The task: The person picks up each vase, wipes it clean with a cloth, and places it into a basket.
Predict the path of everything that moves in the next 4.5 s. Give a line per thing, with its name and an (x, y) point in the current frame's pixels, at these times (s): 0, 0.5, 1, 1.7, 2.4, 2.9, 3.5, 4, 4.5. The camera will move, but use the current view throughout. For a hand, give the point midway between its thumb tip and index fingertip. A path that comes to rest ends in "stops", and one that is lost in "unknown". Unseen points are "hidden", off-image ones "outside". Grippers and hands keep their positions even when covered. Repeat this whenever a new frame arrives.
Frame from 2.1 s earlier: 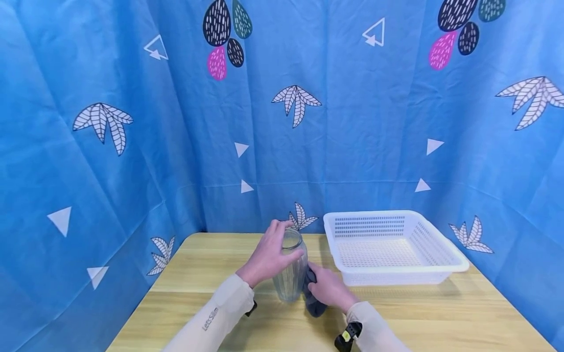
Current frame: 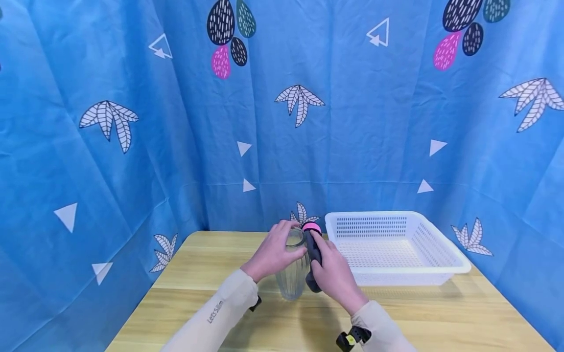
dark gray cloth with pink trim: (313, 255) (315, 291) (317, 275) (312, 260) (314, 289) (311, 256) (312, 296) (316, 271) (313, 264)
right hand: (310, 245) (307, 270) (310, 260) (309, 249) (308, 268) (309, 244) (307, 274) (311, 254) (310, 252)

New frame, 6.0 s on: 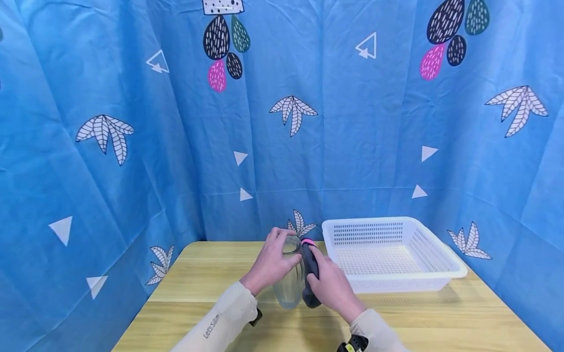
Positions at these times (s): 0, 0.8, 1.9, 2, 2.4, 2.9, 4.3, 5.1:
dark gray cloth with pink trim: (310, 272) (313, 285) (310, 302) (310, 301) (314, 281) (313, 269) (313, 264) (313, 303)
right hand: (306, 260) (306, 266) (305, 283) (305, 283) (308, 265) (308, 258) (309, 253) (306, 284)

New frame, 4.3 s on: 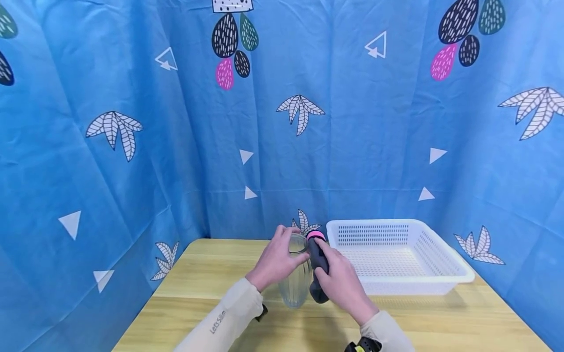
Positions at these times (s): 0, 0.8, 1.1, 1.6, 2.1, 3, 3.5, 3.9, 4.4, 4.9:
dark gray cloth with pink trim: (318, 265) (317, 304) (318, 293) (318, 267) (317, 297) (318, 280) (318, 274) (315, 299) (317, 287) (317, 265)
right hand: (314, 253) (311, 284) (311, 274) (313, 253) (311, 277) (313, 262) (312, 259) (309, 279) (312, 270) (312, 252)

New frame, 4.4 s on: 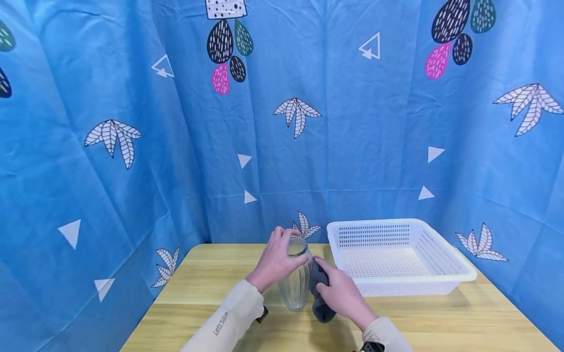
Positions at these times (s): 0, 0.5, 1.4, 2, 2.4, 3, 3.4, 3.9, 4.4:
dark gray cloth with pink trim: (319, 289) (318, 267) (319, 304) (319, 269) (317, 278) (317, 305) (320, 292) (318, 284) (316, 308)
right hand: (313, 272) (313, 254) (310, 285) (313, 256) (313, 264) (310, 286) (313, 274) (313, 268) (309, 288)

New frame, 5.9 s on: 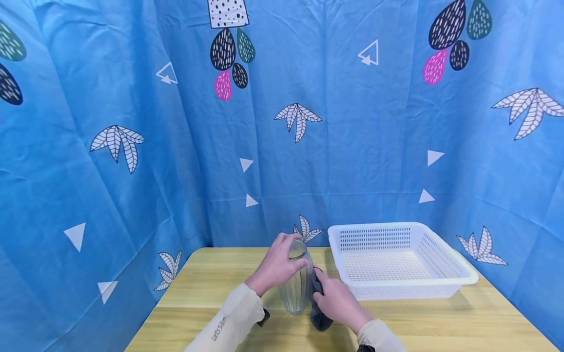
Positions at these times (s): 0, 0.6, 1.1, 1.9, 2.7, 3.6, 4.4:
dark gray cloth with pink trim: (317, 301) (320, 295) (319, 275) (320, 306) (320, 276) (322, 297) (319, 279)
right hand: (311, 281) (313, 277) (315, 261) (313, 285) (315, 262) (315, 277) (314, 266)

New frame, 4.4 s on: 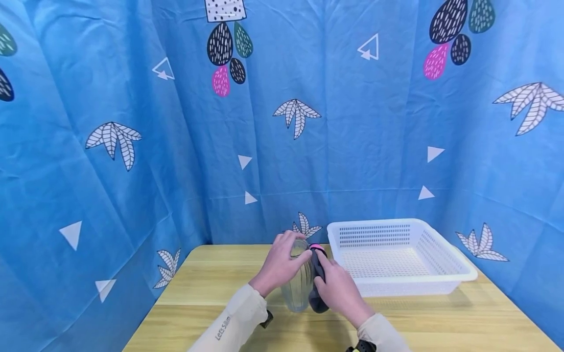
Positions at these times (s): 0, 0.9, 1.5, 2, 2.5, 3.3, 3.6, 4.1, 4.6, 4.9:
dark gray cloth with pink trim: (318, 277) (318, 300) (318, 273) (316, 307) (320, 296) (318, 290) (316, 308) (318, 285) (316, 276) (317, 300)
right hand: (313, 264) (313, 278) (313, 260) (312, 284) (313, 276) (313, 272) (312, 288) (313, 267) (311, 262) (311, 281)

